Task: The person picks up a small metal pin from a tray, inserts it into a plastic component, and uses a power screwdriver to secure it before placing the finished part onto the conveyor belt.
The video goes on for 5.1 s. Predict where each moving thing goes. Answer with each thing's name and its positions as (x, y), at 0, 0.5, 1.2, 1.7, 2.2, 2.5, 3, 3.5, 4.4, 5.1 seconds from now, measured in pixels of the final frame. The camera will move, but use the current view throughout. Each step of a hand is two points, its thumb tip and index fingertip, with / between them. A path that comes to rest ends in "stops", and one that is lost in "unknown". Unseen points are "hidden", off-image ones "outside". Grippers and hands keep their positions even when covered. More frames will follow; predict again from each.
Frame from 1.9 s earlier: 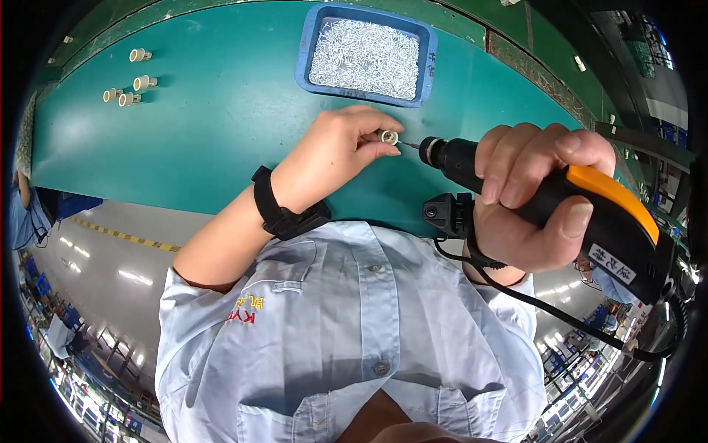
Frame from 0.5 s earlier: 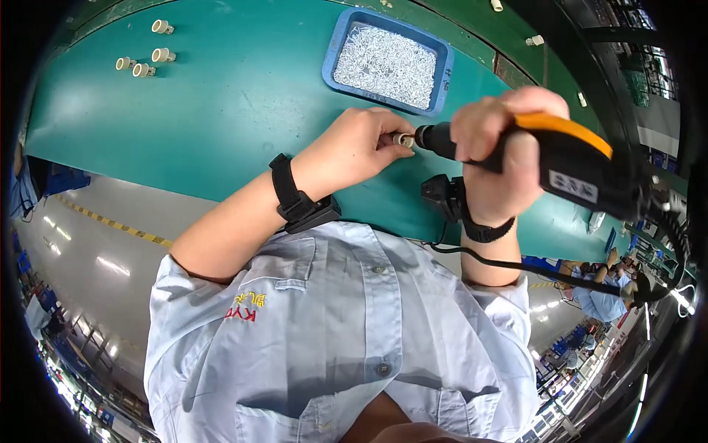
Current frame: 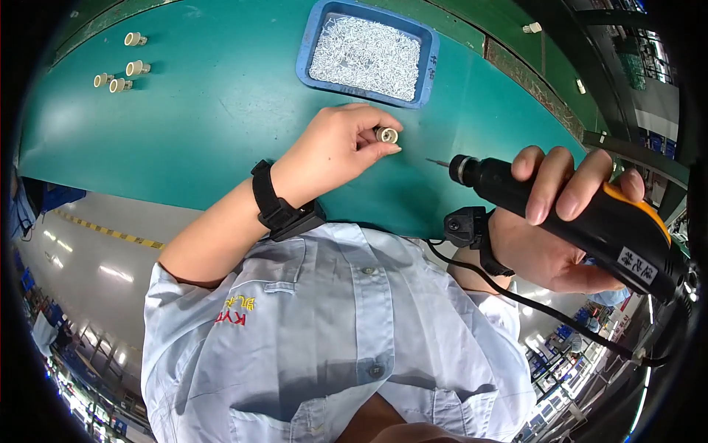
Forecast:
black and orange power screwdriver: (570, 216) (533, 188) (502, 184) (491, 188) (545, 200) (571, 175) (586, 83) (612, 122) hidden (602, 113)
cream plastic socket: (388, 135) (390, 140) (389, 140) (388, 140) (387, 140) (379, 138) (368, 134) (395, 147) (400, 161) (387, 152)
right hand: (610, 317)/(645, 183) (582, 293)/(564, 124) (558, 298)/(505, 118) (560, 290)/(495, 126) (599, 317)/(612, 162) (610, 258)/(606, 126) (623, 125)/(619, 53) (644, 185)/(646, 109) unknown

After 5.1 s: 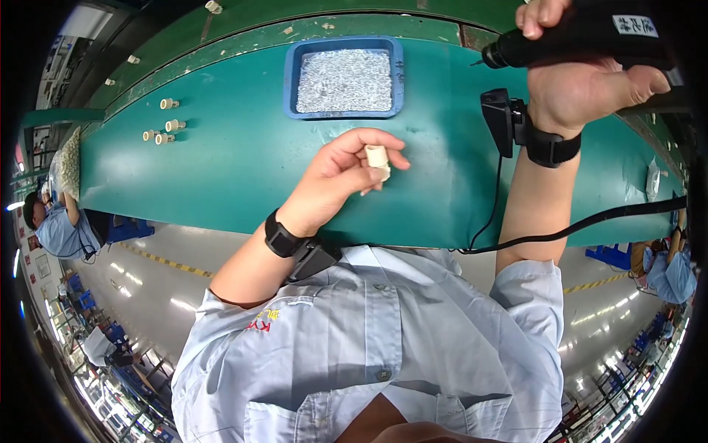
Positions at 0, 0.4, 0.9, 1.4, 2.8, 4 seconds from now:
black and orange power screwdriver: (581, 39) (590, 53) (567, 55) (536, 60) (487, 143) (426, 132)
cream plastic socket: (377, 161) (394, 153) (378, 151) (378, 151) hidden (386, 154)
left hand: (379, 174)/(394, 143) (387, 159)/(402, 139) (367, 142)/(372, 113) (361, 92)/(359, 86) (383, 161)/(380, 145) (393, 167)/(395, 150)
right hand: (674, 112)/outside (679, 138)/outside (686, 204)/outside (670, 158)/outside (608, 247)/(562, 85) (441, 151)/(421, 87)

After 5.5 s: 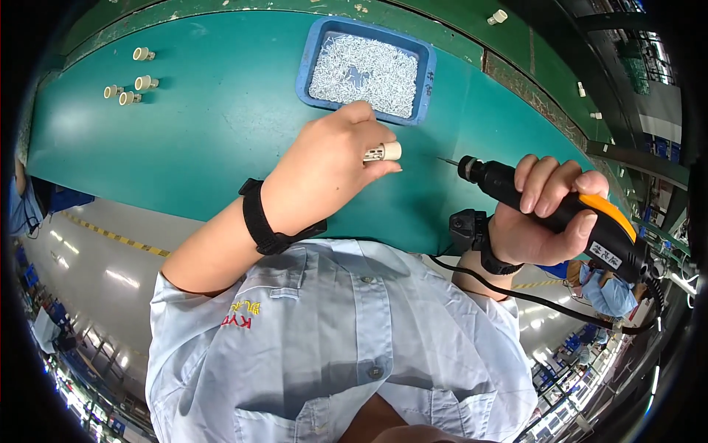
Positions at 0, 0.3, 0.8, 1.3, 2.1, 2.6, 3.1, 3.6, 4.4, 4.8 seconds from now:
black and orange power screwdriver: (559, 210) (580, 164) (530, 55) (592, 123) (645, 174) (626, 159) (610, 156) (610, 153) (566, 256) (560, 261)
cream plastic socket: (383, 152) outside outside stops
cream plastic socket: hidden hidden outside outside outside (393, 159) (390, 161) (390, 161) hidden hidden
left hand: (388, 169)/(387, 149) (357, 12)/outside (380, 35)/(386, 15) (399, 91)/(400, 80) outside (382, 175)/(390, 158) (383, 127)/(391, 103) (385, 80)/(388, 69) (400, 169)/(401, 161) (402, 171)/(417, 151)
right hand: (592, 233)/(582, 185) (611, 177)/(592, 124) (490, 24)/(482, 16) (631, 122)/(610, 81) (670, 183)/(662, 141) (674, 183)/(668, 129) (670, 192)/(665, 125) (661, 185)/(652, 109) (605, 326)/(618, 261) (592, 333)/(608, 268)

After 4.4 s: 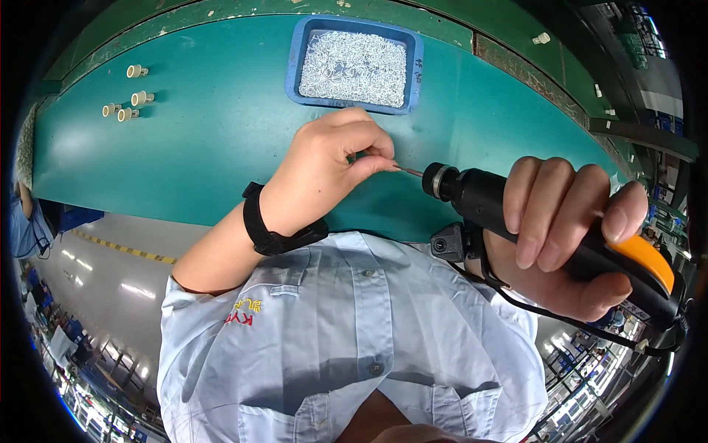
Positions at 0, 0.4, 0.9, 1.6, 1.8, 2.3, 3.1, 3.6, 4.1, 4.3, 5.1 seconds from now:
black and orange power screwdriver: (559, 233) (554, 240) (540, 232) (524, 189) (514, 165) (506, 153) (521, 181) (559, 197) (543, 176) (550, 198) (526, 210)
left hand: (385, 162)/(384, 153) (386, 163)/(398, 140) (380, 167)/(395, 142) (384, 161)/(390, 144) (384, 161)/(389, 145) (389, 165)/(392, 147) (384, 161)/(392, 144) (359, 77)/(361, 71) (339, 60)/(348, 50) (379, 132)/(384, 120) (379, 177)/(383, 154)
right hand: (614, 315)/(623, 232) (600, 324)/(612, 242) (584, 317)/(593, 225) (551, 223)/(529, 134) (507, 156)/(490, 98) (490, 137)/(476, 89) (584, 218)/(548, 128) (608, 247)/(596, 167) (610, 226)/(584, 141) (635, 274)/(625, 170) (585, 299)/(568, 187)

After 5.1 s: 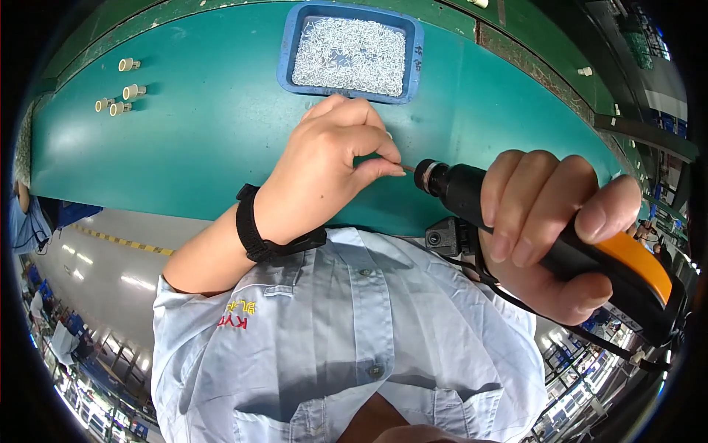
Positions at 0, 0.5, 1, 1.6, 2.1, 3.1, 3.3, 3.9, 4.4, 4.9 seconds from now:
black and orange power screwdriver: (553, 233) (545, 170) (527, 156) (516, 151) (583, 205) (572, 205) (570, 207) (573, 206) (576, 205) (574, 237)
cream plastic socket: (383, 140) (382, 140) (383, 142) (381, 141) outside hidden hidden hidden hidden hidden
cream plastic socket: hidden hidden hidden hidden outside (382, 135) (378, 138) (384, 138) stops
left hand: (389, 170)/(395, 147) (381, 152)/(386, 132) (380, 151)/(385, 131) (380, 145)/(382, 128) outside (385, 150)/(389, 131) (382, 151)/(387, 130) (361, 57)/(364, 47) (363, 44)/(362, 39) (399, 147)/(402, 134)
right hand: (596, 320)/(596, 217) (570, 176)/(521, 94) (491, 133)/(478, 78) (493, 144)/(470, 89) (579, 222)/(577, 166) (581, 243)/(582, 167) (582, 244)/(582, 167) unknown

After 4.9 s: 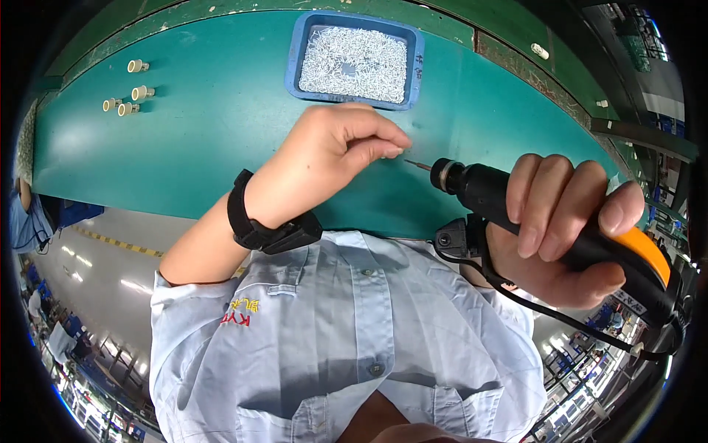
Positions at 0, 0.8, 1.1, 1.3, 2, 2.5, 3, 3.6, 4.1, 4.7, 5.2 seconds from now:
black and orange power screwdriver: (559, 225) (533, 207) (523, 176) (503, 152) (473, 103) (535, 187) (547, 190) (553, 201) (538, 201) (504, 138) (493, 128)
left hand: (393, 152)/(395, 140) (389, 168)/(395, 144) (386, 158)/(387, 140) (383, 157)/(385, 142) (382, 159)/(384, 143) (385, 155)/(388, 137) (343, 69)/(342, 63) (379, 155)/(386, 146) (375, 170)/(376, 157) (373, 155)/(377, 134) (373, 152)/(378, 134)
right hand: (609, 311)/(614, 219) (584, 269)/(563, 163) (567, 204)/(529, 106) (522, 147)/(490, 83) (413, 72)/(422, 54) (599, 245)/(578, 136) (593, 236)/(581, 155) (629, 289)/(634, 198) (607, 296)/(614, 200) (525, 127)/(485, 67) (452, 108)/(445, 69)

